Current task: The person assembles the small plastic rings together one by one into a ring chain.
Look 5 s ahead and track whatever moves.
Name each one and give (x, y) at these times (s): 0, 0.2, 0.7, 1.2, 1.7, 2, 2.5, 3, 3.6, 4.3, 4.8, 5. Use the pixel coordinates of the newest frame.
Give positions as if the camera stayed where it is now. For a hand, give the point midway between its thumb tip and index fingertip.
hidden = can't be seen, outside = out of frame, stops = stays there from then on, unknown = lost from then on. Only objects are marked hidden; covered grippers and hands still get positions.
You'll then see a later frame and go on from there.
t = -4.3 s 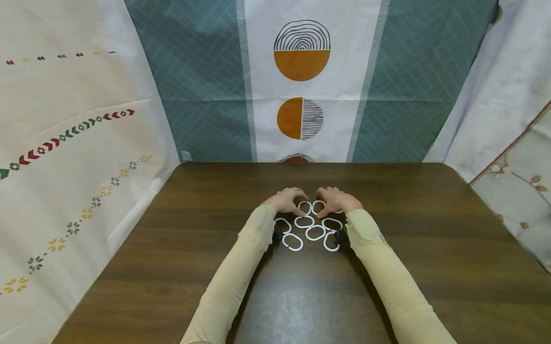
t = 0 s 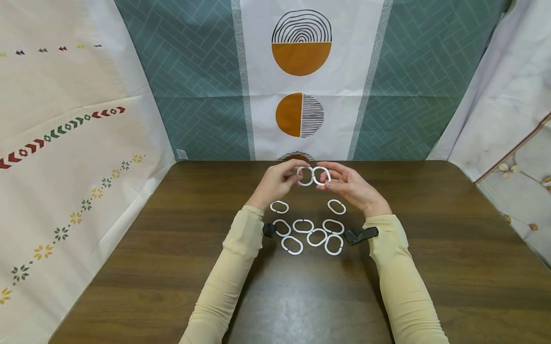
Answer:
white plastic ring: (305, 176) (307, 178) (309, 180) (306, 190) (302, 194) (295, 191) (290, 192) (291, 192) (290, 195) (287, 199) (299, 189) (297, 188)
white plastic ring: (321, 176) (318, 177) (322, 174) (314, 178) (303, 182) (298, 181) (298, 181) (298, 182) (297, 187) (294, 192) (298, 184) (299, 181)
white plastic ring: (337, 206) (337, 206) (337, 206) (337, 206) (337, 206) (337, 206) (336, 206) (332, 204) (334, 189) (326, 167) (306, 178) (306, 178)
left hand: (304, 172) (306, 174) (307, 175) (305, 172) (297, 180) (293, 177) (293, 178) (294, 180) (291, 183) (290, 185) (289, 182) (290, 180)
right hand: (318, 175) (316, 177) (320, 173) (312, 177) (309, 180) (320, 185) (330, 205) (330, 205) (334, 189) (328, 168) (309, 179) (308, 181)

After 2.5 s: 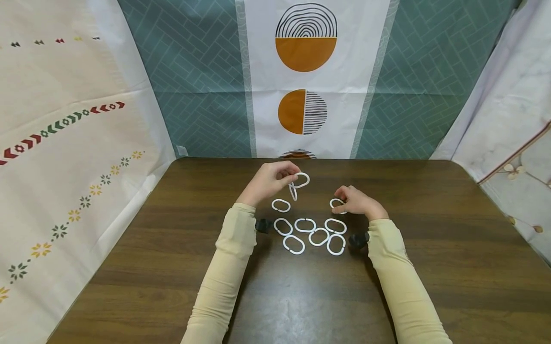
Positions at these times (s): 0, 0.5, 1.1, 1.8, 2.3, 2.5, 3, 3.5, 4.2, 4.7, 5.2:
white plastic ring: (293, 191) (294, 190) (292, 194) (290, 198) (302, 188) (300, 187) (298, 189) (300, 189) (302, 200) (321, 217) (297, 217)
white plastic ring: (300, 180) (300, 181) (299, 186) (297, 190) (300, 182) (301, 179) (302, 179) (302, 180) (303, 190) (322, 202) (303, 202)
white plastic ring: (338, 205) (335, 203) (337, 188) (330, 166) (309, 177) (310, 176) (307, 178) (306, 179) (311, 177) (322, 187) (310, 189)
left hand: (296, 176) (297, 179) (293, 182) (293, 184) (292, 181) (292, 179) (294, 178) (295, 179) (297, 185) (304, 185) (302, 192)
right hand: (333, 204) (332, 204) (336, 188) (331, 167) (312, 178) (311, 180) (307, 184) (305, 186) (313, 177) (309, 180) (306, 180)

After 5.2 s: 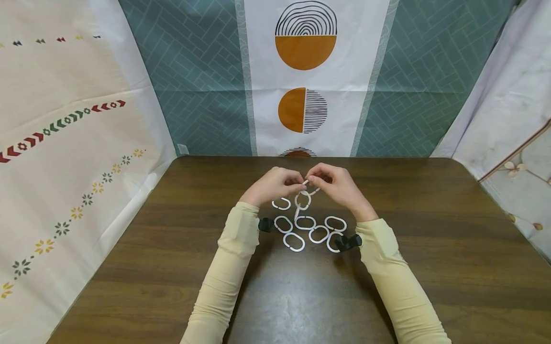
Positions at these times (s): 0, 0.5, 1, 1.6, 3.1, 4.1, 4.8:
white plastic ring: (297, 215) (290, 192) (283, 184) (286, 187) (289, 191) (299, 189) (304, 193)
white plastic ring: (302, 200) (297, 182) (288, 174) (290, 177) (292, 181) (302, 175) (303, 183)
white plastic ring: (310, 186) (302, 168) (291, 158) (292, 162) (294, 165) (307, 161) (311, 168)
white plastic ring: (306, 223) (306, 223) (306, 223) (299, 220) (293, 238) (318, 172) (317, 171)
left hand: (302, 190) (294, 173) (285, 166) (286, 169) (286, 171) (299, 163) (303, 169)
right hand: (305, 177) (310, 177) (305, 219) (303, 222) (292, 231) (318, 168) (319, 167)

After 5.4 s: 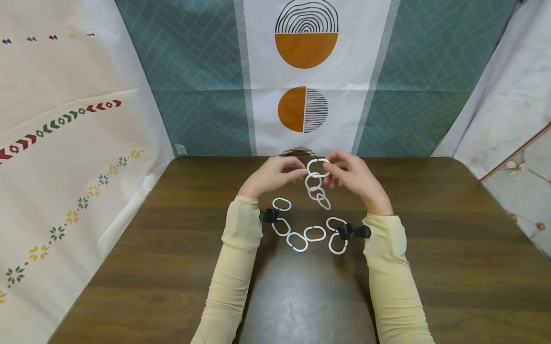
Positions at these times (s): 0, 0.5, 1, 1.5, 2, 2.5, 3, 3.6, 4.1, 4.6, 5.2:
white plastic ring: (323, 201) (305, 208) (296, 208) (313, 208) (310, 211) (309, 211) (308, 208) (311, 208) stops
white plastic ring: (316, 193) (306, 196) (301, 198) (312, 200) (309, 202) (308, 203) (306, 200) (312, 204) (311, 199) stops
white plastic ring: (319, 168) (313, 170) (312, 172) stops
white plastic ring: (337, 225) (337, 225) (337, 225) (337, 225) (335, 225) (321, 232) (321, 232) (324, 223) (331, 165) (323, 160) (320, 163)
right hand: (322, 166) (319, 171) (318, 173) (327, 204) (333, 227) (335, 225) (316, 232) (323, 220) (333, 174) (323, 171) (320, 174)

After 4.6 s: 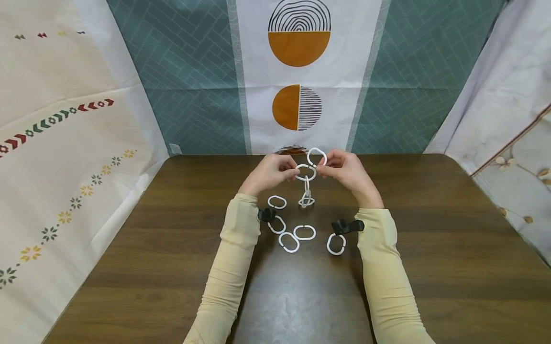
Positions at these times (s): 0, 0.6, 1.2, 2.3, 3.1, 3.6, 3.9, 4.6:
white plastic ring: (307, 198) (305, 197) (304, 198) (299, 204) (295, 204) stops
white plastic ring: (307, 185) (305, 186) (305, 186) (298, 192) stops
white plastic ring: (305, 172) (304, 172) (306, 174) (301, 181) (299, 183) stops
white plastic ring: (317, 158) (314, 161) (310, 166) (303, 165) (302, 167) (304, 170) stops
white plastic ring: (305, 232) (305, 232) (305, 232) (305, 232) (303, 233) (306, 233) (312, 230) (323, 189)
right hand: (317, 168) (315, 172) (312, 174) (312, 173) (304, 235) (307, 234) (311, 224) (317, 183)

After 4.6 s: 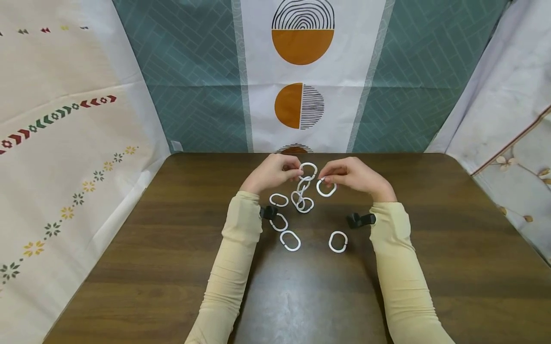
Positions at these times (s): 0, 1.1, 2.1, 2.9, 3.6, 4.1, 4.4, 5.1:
white plastic ring: (300, 194) (302, 195) (312, 200) (304, 201) stops
white plastic ring: (303, 184) (305, 186) (312, 193) (302, 193) stops
white plastic ring: (307, 171) (309, 174) (311, 183) stops
white plastic ring: (326, 186) (320, 175) (315, 171) (309, 169) stops
white plastic ring: (338, 242) (338, 242) (338, 242) (338, 242) (337, 241) (337, 236) (337, 223) (322, 160)
right hand: (320, 181) (320, 170) (317, 164) (318, 165) (329, 241) (328, 239) (328, 218) (324, 152)

